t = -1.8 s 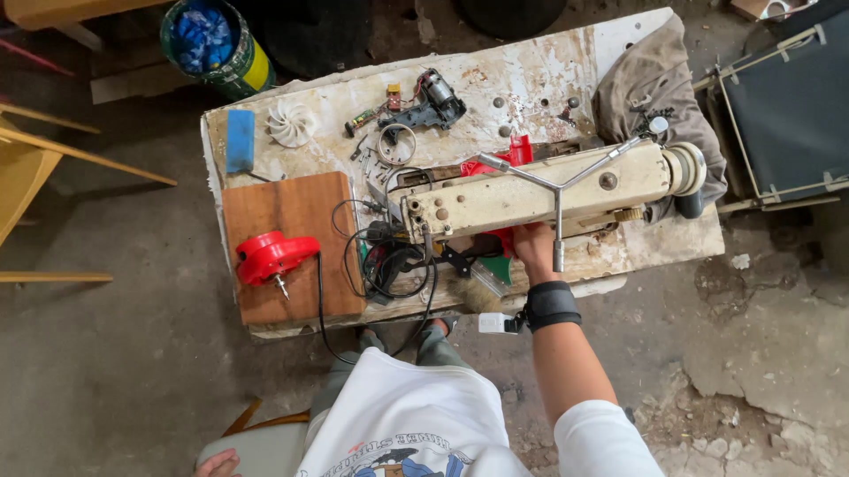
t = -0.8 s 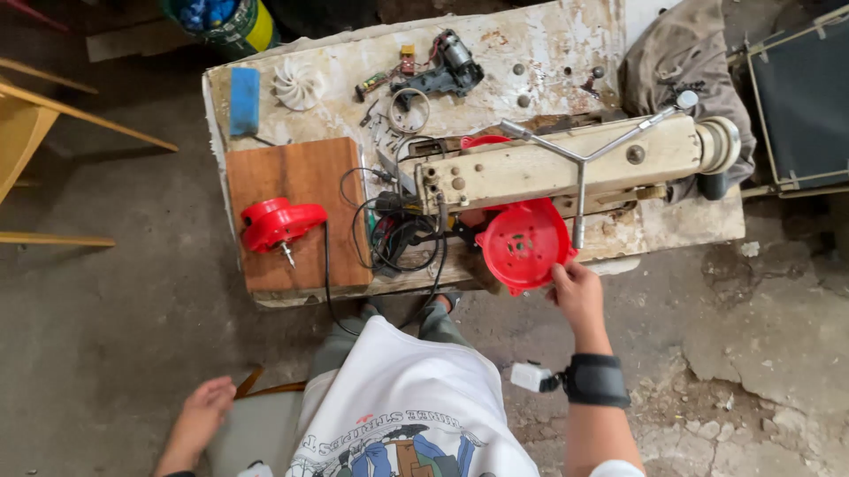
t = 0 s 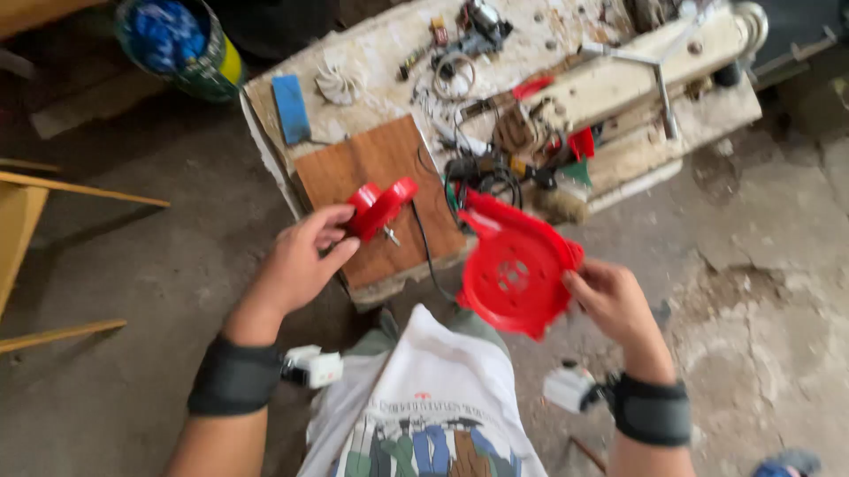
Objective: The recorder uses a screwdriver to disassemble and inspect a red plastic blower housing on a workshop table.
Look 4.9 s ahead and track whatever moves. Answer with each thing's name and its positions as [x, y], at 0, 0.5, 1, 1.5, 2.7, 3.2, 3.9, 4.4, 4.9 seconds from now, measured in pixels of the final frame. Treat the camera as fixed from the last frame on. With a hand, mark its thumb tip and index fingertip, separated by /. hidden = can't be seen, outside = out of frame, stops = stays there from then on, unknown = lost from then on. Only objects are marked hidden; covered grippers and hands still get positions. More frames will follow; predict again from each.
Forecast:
red plastic blower housing half: [515, 273] [416, 246] [462, 252] [542, 252] [342, 197] [340, 195] [330, 169] [332, 170] [333, 181]
red blower motor body with black cord: [378, 208] [378, 208] [390, 204] [392, 197] hidden hidden [345, 216] stops
left hand: [352, 244]/[346, 213] [360, 257]/[372, 229] [387, 226]/[391, 203] [386, 210]/[379, 182] [304, 199]/[305, 178] [303, 208]/[301, 185] [267, 150]/[285, 162] [265, 151]/[284, 169] [276, 175]/[283, 176]
right hand: [567, 275]/[561, 280] [478, 266]/[479, 262] [517, 258]/[510, 250] [589, 267]/[583, 258] [386, 183]/[383, 185] [380, 177]/[382, 170] [379, 124]/[377, 150] [383, 119]/[383, 154] [368, 145]/[372, 160]

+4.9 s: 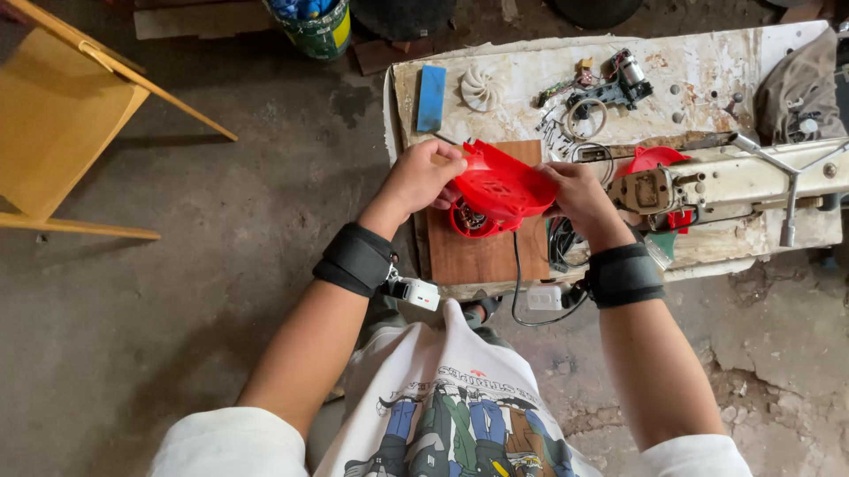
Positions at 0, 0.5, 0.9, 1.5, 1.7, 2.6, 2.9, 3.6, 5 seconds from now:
red plastic blower housing half: [503, 184] [485, 203] [482, 200] [486, 203] [482, 204] [481, 202] [479, 205] [477, 206] [488, 197]
left hand: [463, 161]/[460, 162] [451, 196]/[452, 178] [449, 190]/[450, 167] [450, 191]/[451, 169] [449, 193]/[450, 170] [451, 191]/[443, 181] [450, 194]/[443, 182] [454, 188]/[446, 172] [452, 222]/[456, 189]
right hand: [543, 163]/[530, 176] [524, 178]/[519, 175] [525, 180]/[520, 173] [527, 184]/[523, 177] [522, 188]/[519, 179] [515, 193]/[520, 179] [505, 197]/[516, 181] [502, 199]/[516, 172] [510, 192]/[512, 185]

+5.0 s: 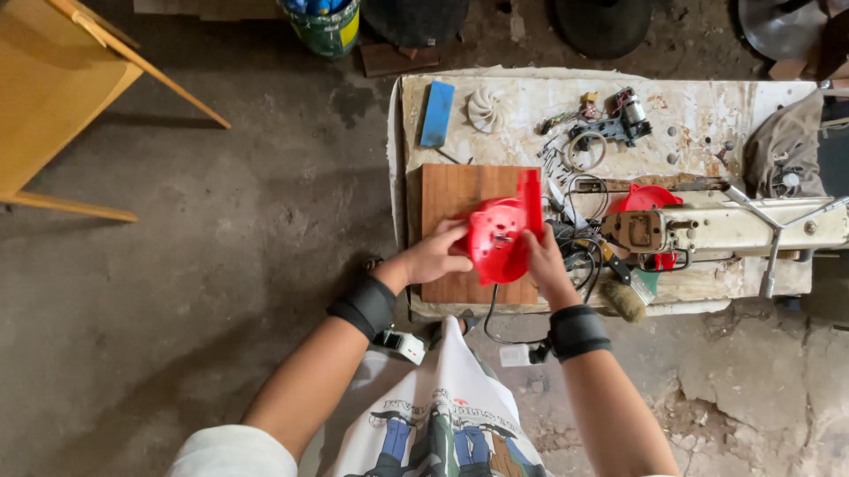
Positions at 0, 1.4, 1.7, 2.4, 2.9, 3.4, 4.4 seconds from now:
red plastic blower housing half: [504, 236] [487, 243] [496, 244] [498, 229] [507, 244] stops
left hand: [471, 261]/[477, 229] [447, 232]/[453, 234] [482, 201]/[478, 200] [491, 197]/[486, 200] [486, 205]/[484, 194] [457, 225]/[452, 207] [450, 300]/[433, 277]
right hand: [525, 233]/[526, 225] [526, 242]/[529, 242] [516, 234]/[537, 218] [509, 220]/[535, 204] [547, 248]/[572, 231] [638, 341]/[648, 337] [661, 323]/[663, 315]

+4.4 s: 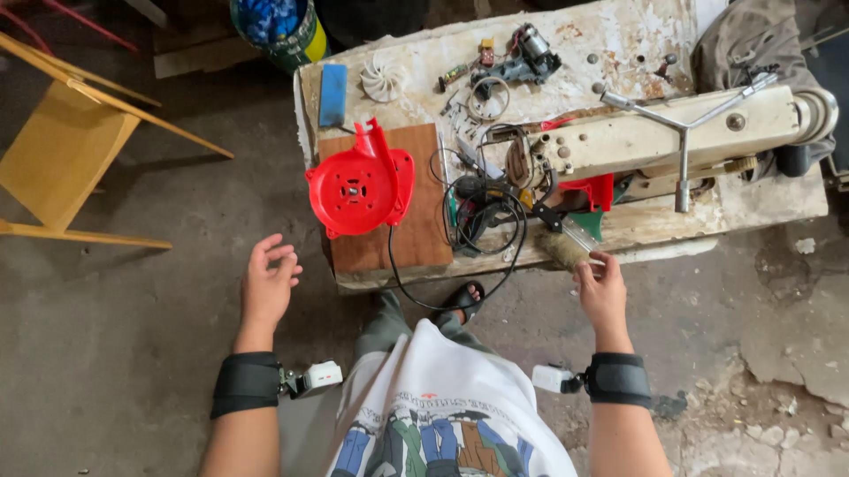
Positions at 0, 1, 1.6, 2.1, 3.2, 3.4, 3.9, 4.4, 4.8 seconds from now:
left hand: [292, 257]/[280, 239] [290, 242]/[284, 228] [264, 223]/[261, 207] [182, 269]/[180, 263] [234, 207]/[234, 194] [237, 211]/[236, 198] [244, 208]/[245, 194] [253, 206]/[253, 191] [260, 215]/[260, 198]
right hand: [582, 262]/[591, 254] [563, 267]/[563, 261] [466, 181]/[471, 178] [456, 134]/[470, 134] [365, 182]/[366, 181] [359, 183]/[360, 183] [355, 179]/[358, 180] [366, 186]/[371, 180] [355, 181]/[355, 173]

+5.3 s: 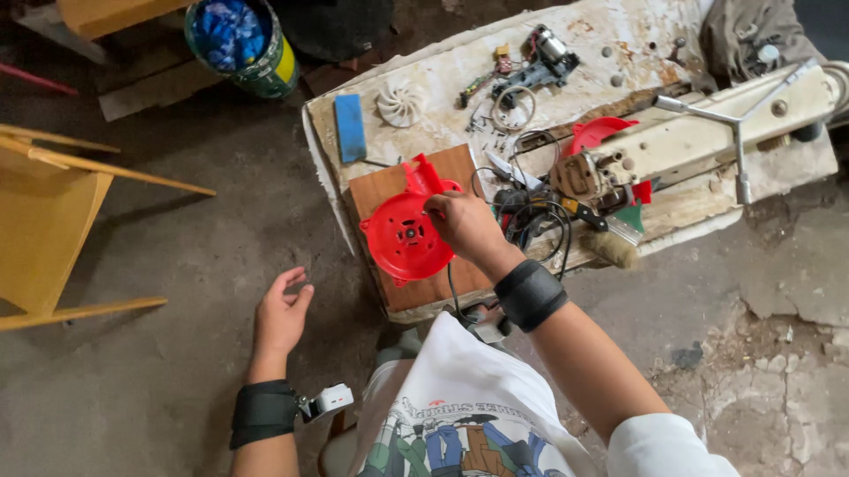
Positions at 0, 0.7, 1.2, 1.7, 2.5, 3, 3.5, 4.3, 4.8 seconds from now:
small screwdriver with translucent red handle: hidden hidden hidden hidden hidden [554, 233] [418, 237] [408, 229] [407, 231]
small metal screw: [426, 212] [426, 217] [427, 221] [427, 221] [427, 221] [427, 221] [414, 228] stops
left hand: [309, 287]/[300, 270] [306, 289]/[298, 271] [305, 289]/[296, 270] [310, 322]/[298, 304] [333, 405]/[315, 391] [337, 322]/[323, 301] [390, 268]/[389, 220] stops
right hand: [429, 217]/[428, 210] [432, 216]/[433, 220] [487, 233]/[489, 221] [519, 244]/[507, 231] [493, 221]/[510, 214] [544, 241]/[558, 221] [425, 244]/[420, 226] [412, 238]/[406, 219] [408, 239]/[406, 221]

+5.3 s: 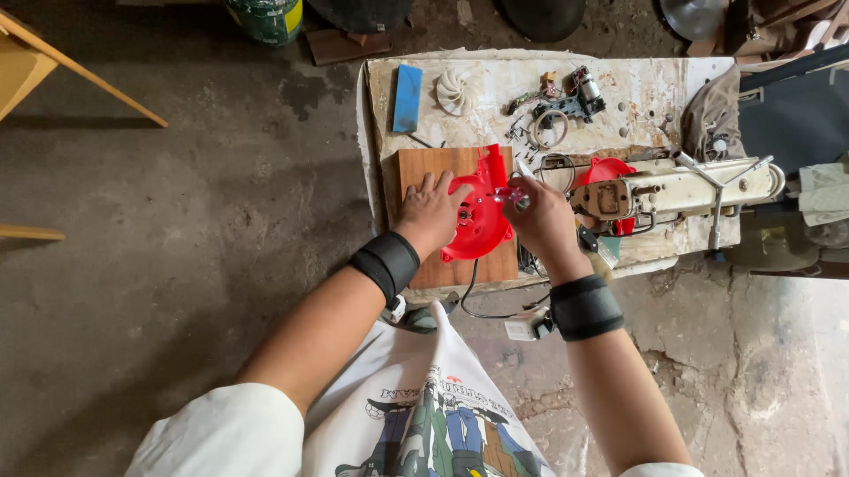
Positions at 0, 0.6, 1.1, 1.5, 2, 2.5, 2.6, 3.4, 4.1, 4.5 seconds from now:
small screwdriver with translucent red handle: [508, 195] [493, 202] [493, 203] [493, 202] [489, 204] [494, 201] [494, 202] [493, 200] [483, 200] [514, 199]
left hand: [445, 221]/[467, 186] [445, 226]/[469, 185] [447, 226]/[470, 185] [448, 227]/[470, 187] [447, 227]/[469, 186] [448, 228]/[470, 186] [448, 227]/[470, 185] [449, 228]/[471, 185] [447, 228]/[468, 183] [442, 205]/[434, 182]
right hand: [506, 201]/[509, 186] [496, 208]/[494, 194] [502, 212]/[489, 198] [504, 211]/[490, 198] [489, 199]/[509, 211] [497, 208]/[496, 195] [496, 208]/[494, 195] [496, 207]/[496, 192] [482, 194]/[506, 211] [506, 207]/[517, 193]

